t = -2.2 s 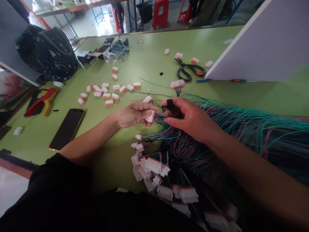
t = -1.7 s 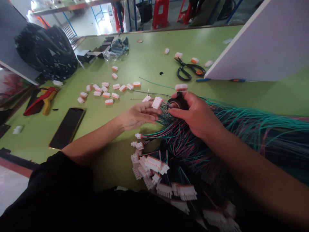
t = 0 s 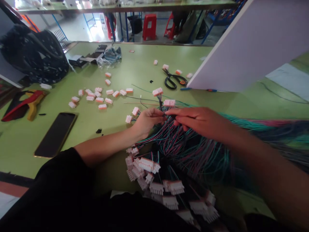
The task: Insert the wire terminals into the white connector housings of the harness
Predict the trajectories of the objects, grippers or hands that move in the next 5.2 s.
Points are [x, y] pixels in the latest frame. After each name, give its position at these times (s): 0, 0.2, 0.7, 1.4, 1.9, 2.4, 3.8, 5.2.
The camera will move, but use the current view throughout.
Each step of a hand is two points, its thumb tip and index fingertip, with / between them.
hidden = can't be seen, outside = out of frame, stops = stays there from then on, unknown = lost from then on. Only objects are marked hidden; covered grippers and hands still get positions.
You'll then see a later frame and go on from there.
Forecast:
black electrical tape roll: hidden hidden hidden [172, 105] [162, 108] [167, 117] [169, 140] hidden
multicolored wire harness with white connectors: [186, 145] [187, 146] [188, 148] [191, 150] [192, 151] [193, 152] [195, 154] [188, 154]
left hand: [165, 119]/[162, 116] [164, 122]/[163, 116] [170, 126]/[167, 121] [171, 122]/[167, 121] [175, 123]/[172, 112] [171, 107]/[168, 115] [175, 126]/[171, 130] [167, 118]/[161, 122]
right hand: [178, 116]/[164, 113] [173, 122]/[162, 105] [171, 119]/[168, 99] [173, 119]/[163, 118] [171, 120]/[175, 118] [173, 121]/[174, 119] [177, 114]/[176, 115] [168, 121]/[168, 120]

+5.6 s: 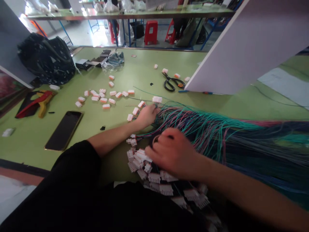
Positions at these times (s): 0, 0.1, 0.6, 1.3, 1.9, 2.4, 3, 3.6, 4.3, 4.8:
black electrical tape roll: [157, 140] [174, 107] [156, 129] [160, 119] [159, 120] [163, 112] [172, 104] [180, 104] [181, 106] hidden
multicolored wire harness with white connectors: [186, 132] [182, 146] [177, 151] [173, 146] [172, 147] [170, 144] [174, 143] [177, 142] [182, 145] [182, 145]
left hand: [159, 111]/[155, 114] [161, 112]/[158, 115] [136, 134]/[133, 135] [146, 116]/[144, 121] [147, 116]/[147, 122] [151, 128]/[153, 119] [174, 122]/[175, 118] [167, 121]/[167, 117] [164, 122]/[161, 120] [160, 117]/[156, 115]
right hand: [164, 120]/[161, 131] [170, 112]/[165, 118] [150, 131]/[149, 125] [152, 124]/[150, 115] [153, 124]/[149, 116] [156, 118]/[154, 109] [163, 108]/[168, 98] [169, 105]/[179, 97] [171, 106]/[180, 101] [172, 111]/[165, 106]

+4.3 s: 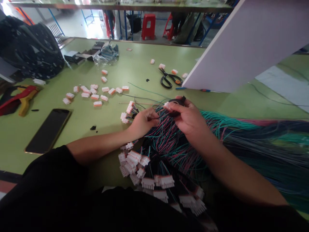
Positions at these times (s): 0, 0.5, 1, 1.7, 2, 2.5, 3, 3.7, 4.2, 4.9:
black electrical tape roll: [178, 104] hidden hidden hidden [165, 102] [150, 108] [154, 111] hidden hidden [191, 100]
multicolored wire harness with white connectors: [178, 147] [178, 146] [179, 147] [181, 147] [181, 147] [181, 148] [180, 147] [179, 146] [191, 134] [180, 145]
left hand: [159, 122]/[157, 119] [156, 116]/[151, 114] [158, 119]/[155, 116] [159, 115]/[156, 117] [161, 116]/[158, 117] [162, 118]/[162, 110] [164, 118]/[162, 112] [161, 111]/[156, 115] [157, 109]/[157, 111] [160, 116]/[157, 118]
right hand: [167, 104]/[177, 98] [168, 109]/[161, 104] [161, 115]/[160, 111] [163, 117]/[160, 117] [164, 112]/[155, 113] [161, 110]/[158, 106] [159, 109]/[154, 105] [161, 113]/[159, 114] [158, 118]/[155, 119] [164, 107]/[161, 105]

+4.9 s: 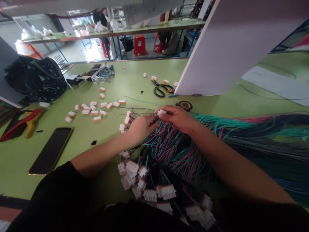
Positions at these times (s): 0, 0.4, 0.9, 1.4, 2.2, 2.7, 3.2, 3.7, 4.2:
multicolored wire harness with white connectors: [178, 151] [175, 152] [170, 147] [167, 148] [164, 151] [164, 149] [165, 151] [162, 149] [161, 152]
left hand: [155, 124]/[153, 127] [157, 129]/[152, 129] [131, 114]/[130, 112] [126, 134]/[131, 114] [114, 125]/[122, 122] [127, 123]/[129, 124] [125, 123]/[124, 125] [131, 116]/[129, 117] [127, 152]/[128, 147]
right hand: [156, 116]/[154, 114] [167, 124]/[167, 121] [164, 119]/[162, 115] [144, 126]/[142, 124] [148, 139]/[148, 140] [160, 145]/[157, 151] unknown

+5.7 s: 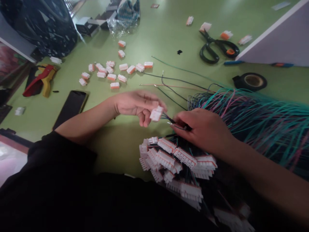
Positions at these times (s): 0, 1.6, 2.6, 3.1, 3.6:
left hand: [160, 107]/[161, 114] [142, 150]/[144, 148] [160, 121]/[166, 125] [163, 113]/[168, 116] [167, 109]/[171, 115]

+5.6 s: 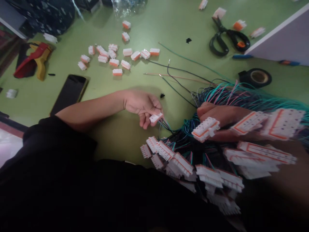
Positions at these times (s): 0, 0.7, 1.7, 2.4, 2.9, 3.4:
multicolored wire harness with white connectors: [205, 142] [207, 143] [213, 142] [230, 149] [229, 149] [242, 147]
left hand: [162, 115]/[156, 121] [166, 113]/[165, 113] [179, 78]/[182, 97] [201, 125]/[194, 113] unknown
right hand: [209, 137]/[208, 142] [228, 142]/[218, 148] [205, 128]/[199, 130] [196, 124]/[201, 121] [206, 131]/[195, 123] [244, 96]/[219, 101]

